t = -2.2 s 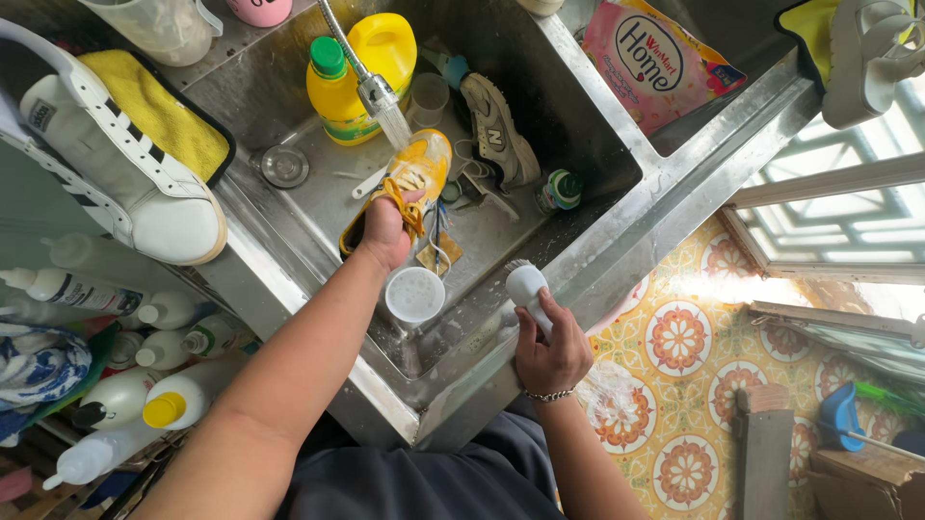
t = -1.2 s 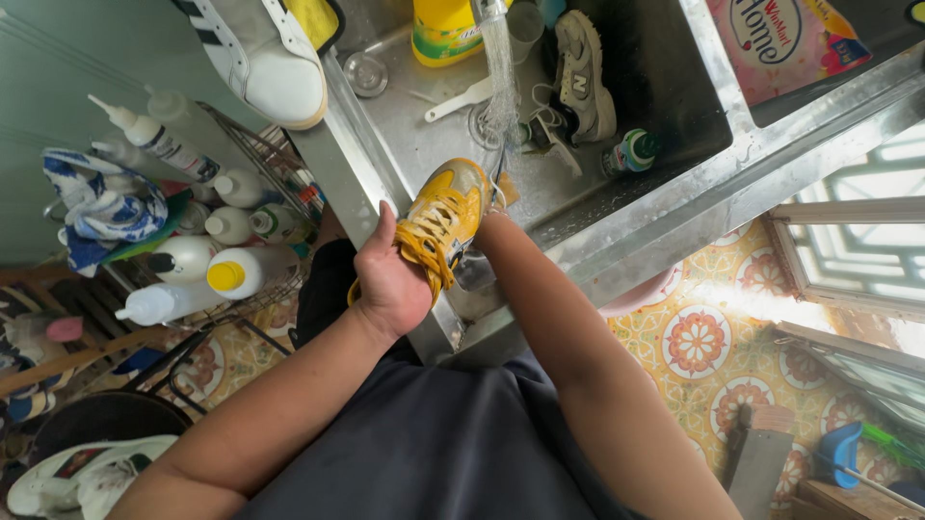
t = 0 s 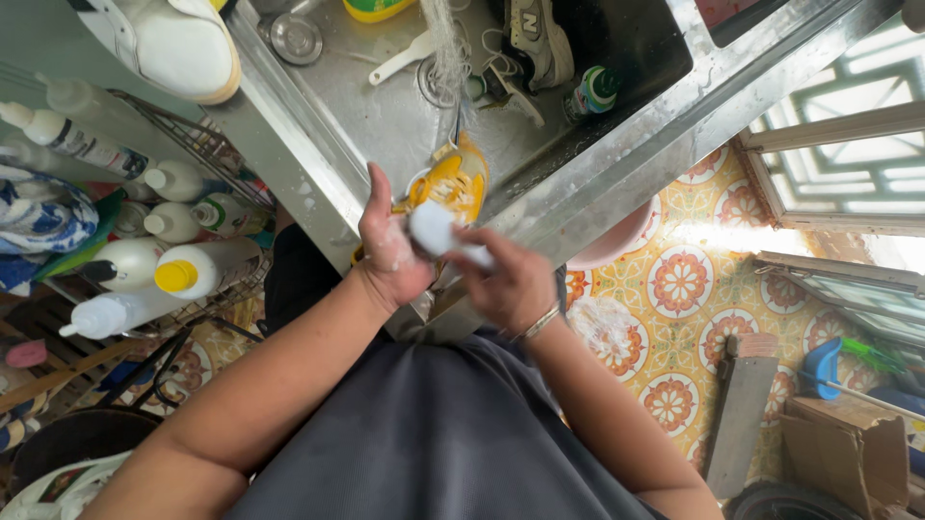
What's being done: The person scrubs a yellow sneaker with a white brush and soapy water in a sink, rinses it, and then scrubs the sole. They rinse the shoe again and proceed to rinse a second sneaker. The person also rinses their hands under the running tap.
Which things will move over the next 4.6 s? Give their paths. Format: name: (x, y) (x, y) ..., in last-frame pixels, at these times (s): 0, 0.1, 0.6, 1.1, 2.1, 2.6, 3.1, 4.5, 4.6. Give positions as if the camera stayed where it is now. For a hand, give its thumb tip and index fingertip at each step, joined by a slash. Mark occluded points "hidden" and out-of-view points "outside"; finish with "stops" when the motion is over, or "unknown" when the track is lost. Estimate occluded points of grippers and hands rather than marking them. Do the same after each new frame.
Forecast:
yellow sneaker with black stripes: (441, 195) (438, 212) (447, 201) (445, 210) (449, 221) (449, 220) (453, 221) (419, 258) (415, 259)
white scrub brush: (444, 234) (495, 200) (459, 233) (478, 223) (515, 199) (494, 223) (504, 217) (544, 205) (480, 225)
left hand: (365, 165)/(462, 174) (381, 173)/(465, 175) (408, 181)/(459, 181) (414, 181)/(472, 187) (397, 182)/(465, 184) (411, 186)/(466, 183) (415, 188)/(470, 188) (487, 307)/(478, 246) (483, 309)/(473, 264)
right hand: (455, 259)/(462, 236) (492, 219)/(501, 200) (466, 258)/(476, 230) (489, 250)/(494, 226) (512, 214)/(523, 201) (496, 244)/(509, 229) (505, 245)/(518, 226) (540, 216)/(549, 196) (494, 253)/(504, 226)

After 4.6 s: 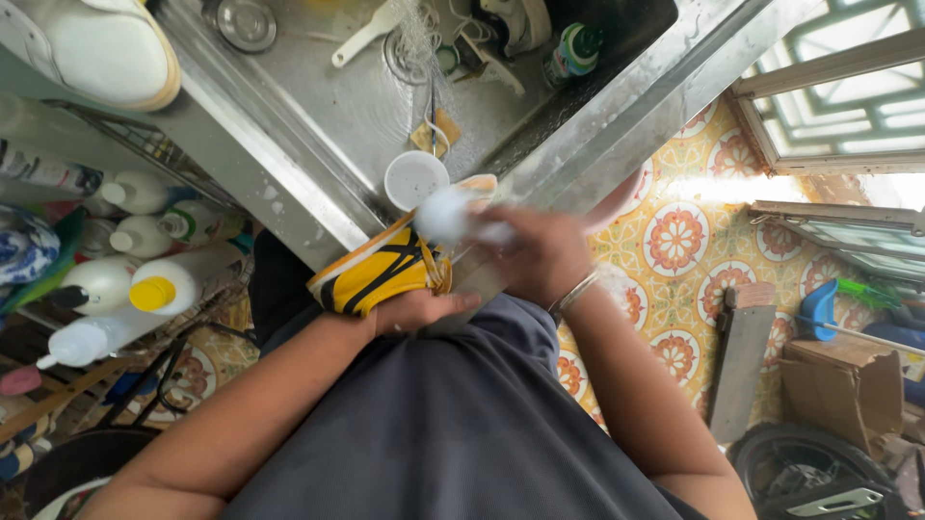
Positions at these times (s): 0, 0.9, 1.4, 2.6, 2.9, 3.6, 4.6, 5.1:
yellow sneaker with black stripes: (393, 260) (410, 264) (415, 254) (411, 208) (411, 210) (357, 234) (345, 194) (412, 211)
white scrub brush: (455, 220) (461, 217) (403, 313) (405, 278) (412, 274) (445, 126) (467, 154) (471, 191)
left hand: (469, 305)/(456, 257) (489, 311)/(465, 250) (491, 313)/(472, 247) (278, 195)/(435, 182) (284, 195)/(427, 181) (247, 196)/(365, 187) (243, 182)/(358, 166) (278, 229)/(395, 229)
right hand: (474, 247)/(481, 218) (469, 238)/(464, 208) (445, 335)/(432, 311) (452, 272)/(454, 248) (451, 281)/(455, 261) (479, 168)/(462, 131) (475, 198)/(479, 151) (452, 218)/(440, 208)

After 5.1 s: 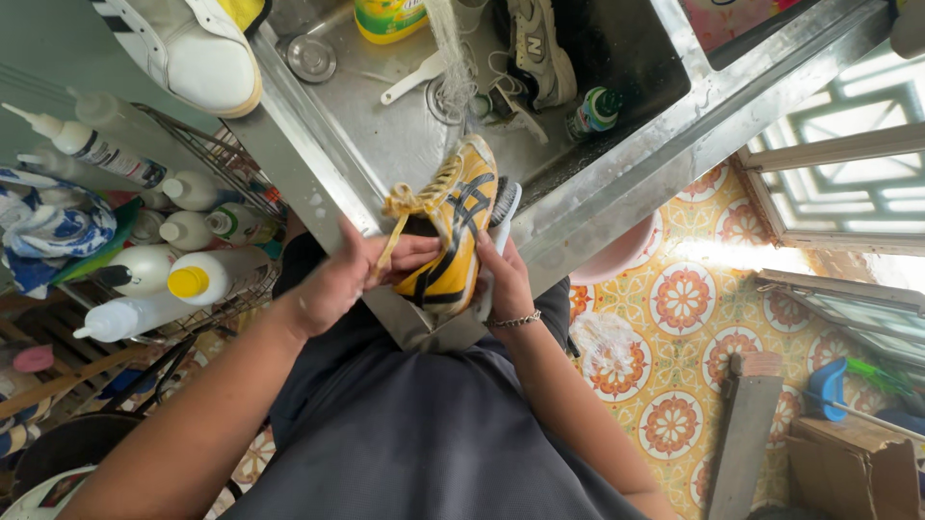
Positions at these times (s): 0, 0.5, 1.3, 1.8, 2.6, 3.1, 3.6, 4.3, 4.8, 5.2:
yellow sneaker with black stripes: (451, 228) (422, 231) (438, 223) (444, 221) (444, 226) (439, 233) (445, 230) (448, 217) (472, 215) (461, 217)
white scrub brush: (502, 220) (463, 254) (465, 262) (426, 301) (437, 311) (480, 242) (479, 247) (484, 286) (525, 262) (546, 251)
left hand: (349, 222)/(437, 240) (424, 316)/(416, 248) (432, 311)/(433, 257) (435, 303)/(433, 252) (438, 312)/(442, 258) (433, 312)/(429, 260) (441, 308)/(438, 257) (460, 288)/(466, 271) (494, 272)/(501, 234) (479, 278)/(485, 239)
right hand: (481, 241)/(470, 232) (476, 285)/(486, 246) (475, 281)/(481, 254) (459, 308)/(464, 278) (468, 320)/(469, 289) (479, 284)/(486, 254) (480, 275)/(489, 249) (495, 307)/(510, 283) (530, 291)/(547, 269) (541, 269)/(562, 244)

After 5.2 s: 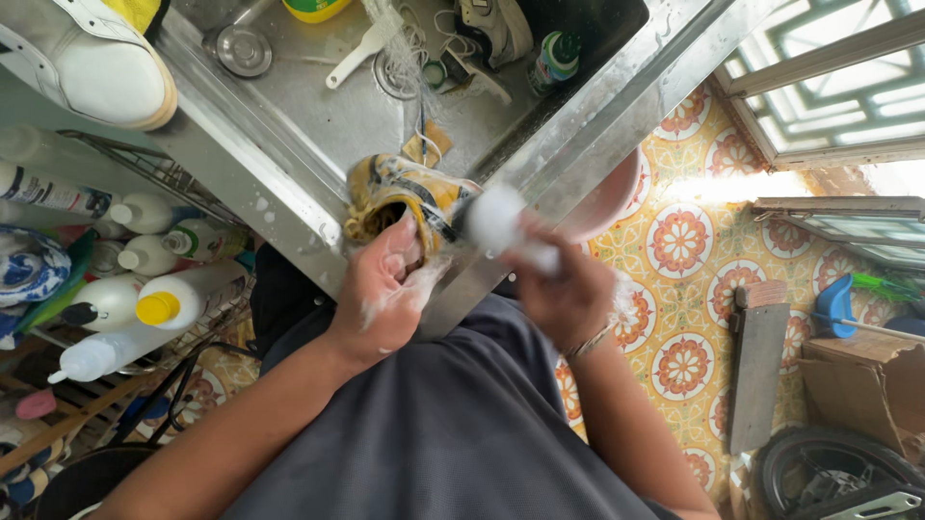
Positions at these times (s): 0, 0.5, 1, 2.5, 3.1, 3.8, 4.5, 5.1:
yellow sneaker with black stripes: (409, 205) (404, 200) (413, 209) (370, 196) (285, 212) (263, 228) (268, 210) (258, 199)
white scrub brush: (506, 228) (490, 245) (462, 278) (392, 262) (292, 261) (318, 227) (365, 196) (369, 162)
left hand: (439, 267)/(440, 225) (432, 270)/(432, 224) (428, 286)/(441, 250) (346, 231)/(351, 180) (241, 248)/(253, 217) (220, 243)/(239, 221) (205, 246)/(222, 221) (253, 240)/(268, 219)
right hand: (504, 247)/(521, 218) (507, 258)/(519, 233) (484, 285)/(497, 253) (420, 267)/(438, 236) (336, 265)/(343, 234) (327, 252)/(330, 215) (369, 216)/(376, 183) (357, 214)/(367, 168)

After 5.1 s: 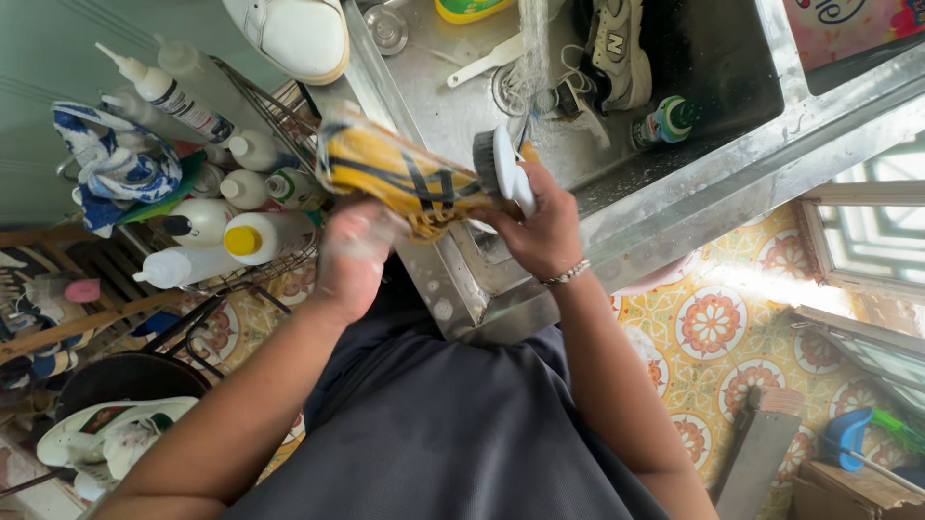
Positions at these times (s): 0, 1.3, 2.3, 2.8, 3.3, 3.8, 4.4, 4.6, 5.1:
yellow sneaker with black stripes: (402, 176) (471, 264) (459, 245) (461, 252) (471, 204) (522, 70) (503, 78) stops
white scrub brush: (506, 170) (554, 250) (504, 276) (548, 242) (651, 204) (626, 186) (635, 185) stops
left hand: (391, 212)/(407, 196) (494, 289)/(501, 273) (483, 313)/(502, 295) (486, 305)/(501, 288) (488, 266)/(499, 245) (532, 84)/(540, 72) (488, 85)/(494, 78) (482, 85)/(492, 76) (470, 79)/(484, 74)
right hand: (478, 214)/(502, 175) (542, 284)/(555, 258) (532, 292)/(540, 263) (549, 268)/(566, 250) (638, 220)/(663, 206) (615, 208)/(645, 189) (622, 207)/(653, 193) stops

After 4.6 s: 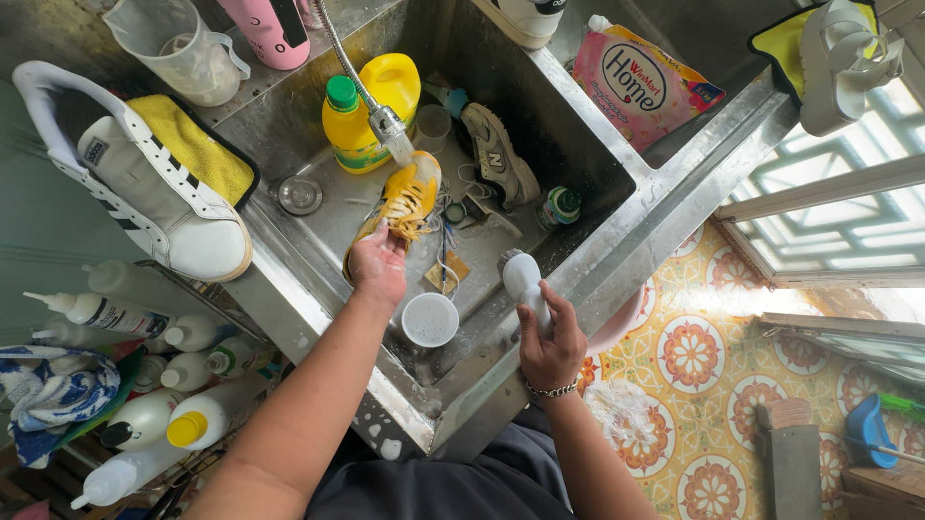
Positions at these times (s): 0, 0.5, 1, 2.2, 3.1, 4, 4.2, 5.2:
yellow sneaker with black stripes: (400, 207) (403, 202) (422, 173) (450, 246) (431, 270) (413, 273) (413, 278) (349, 235)
white scrub brush: (525, 285) (524, 286) (524, 285) (502, 282) (488, 231) (419, 247) (426, 242) (421, 318)
left hand: (380, 222)/(389, 211) (372, 217)/(383, 209) (399, 185)/(410, 177) (413, 207)/(432, 216) (404, 257)/(452, 274) (409, 253)/(421, 239) (390, 247)/(425, 242) (311, 228)/(367, 221)
right hand: (522, 306)/(544, 287) (521, 307)/(544, 288) (520, 305)/(544, 287) (467, 315)/(504, 289) (461, 249)/(479, 251) (438, 268)/(447, 262) (434, 271)/(444, 263) (448, 321)/(448, 311)

